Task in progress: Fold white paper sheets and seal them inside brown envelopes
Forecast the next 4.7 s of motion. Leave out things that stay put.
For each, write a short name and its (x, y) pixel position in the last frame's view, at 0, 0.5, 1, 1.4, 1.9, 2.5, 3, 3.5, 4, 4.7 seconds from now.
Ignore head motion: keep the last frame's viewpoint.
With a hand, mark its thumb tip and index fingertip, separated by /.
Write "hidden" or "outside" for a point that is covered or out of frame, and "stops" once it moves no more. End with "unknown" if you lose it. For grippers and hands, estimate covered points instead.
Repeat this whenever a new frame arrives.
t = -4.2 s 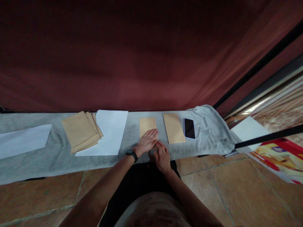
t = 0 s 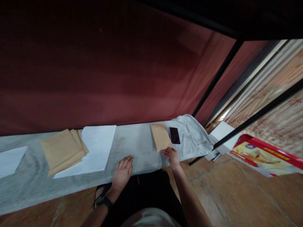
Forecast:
white paper sheet: (93, 149) (93, 149) (93, 149) (93, 149) (94, 148) (95, 149) (129, 152) (129, 150) stops
left hand: (131, 166)/(134, 159) (130, 166)/(134, 159) (130, 166)/(134, 160) (130, 166)/(134, 160) (108, 165)/(101, 161) (104, 164)/(105, 165) (143, 164)/(145, 165) (139, 172)/(136, 161) (132, 168)/(133, 159) (133, 146)/(129, 140)
right hand: (167, 146)/(168, 149) (166, 146)/(167, 149) (166, 147)/(167, 150) (165, 148)/(166, 151) (165, 152)/(166, 152) (164, 154)/(164, 153) (152, 156)/(150, 156) (146, 153)/(144, 153) (134, 161)/(133, 154) (135, 148)/(133, 142)

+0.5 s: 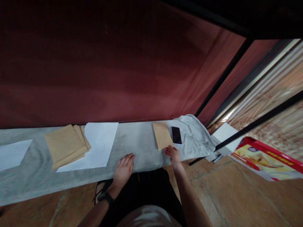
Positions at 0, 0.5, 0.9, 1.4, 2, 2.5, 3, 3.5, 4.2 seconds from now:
white paper sheet: (96, 145) (96, 145) (96, 145) (96, 144) (97, 145) (131, 149) (131, 147) stops
left hand: (132, 163)/(135, 157) (131, 163)/(135, 157) (131, 164)/(136, 158) (109, 161)/(102, 157) (106, 161)/(107, 161) (145, 162)/(146, 163) (140, 169)/(138, 159) (134, 166)/(134, 156) (135, 144)/(131, 137)
right hand: (168, 145)/(168, 148) (168, 146)/(168, 149) (167, 147)/(168, 150) (166, 151)/(167, 151) (165, 153)/(165, 152) (153, 154)/(151, 155) (147, 152)/(145, 151) (135, 158)/(134, 151) (136, 146)/(135, 139)

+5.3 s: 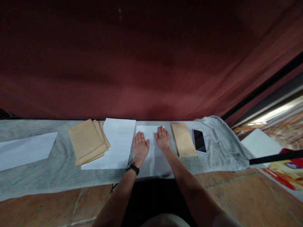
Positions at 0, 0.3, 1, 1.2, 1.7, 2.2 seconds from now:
left hand: (147, 141)/(141, 134) (152, 136)/(148, 130) (146, 135)/(140, 129) (147, 141)/(143, 134) (151, 151)/(148, 141) (148, 158)/(146, 147)
right hand: (156, 134)/(159, 128) (157, 135)/(160, 128) (156, 134)/(160, 128) (156, 134)/(161, 128) (155, 137)/(158, 130) (156, 157)/(157, 147)

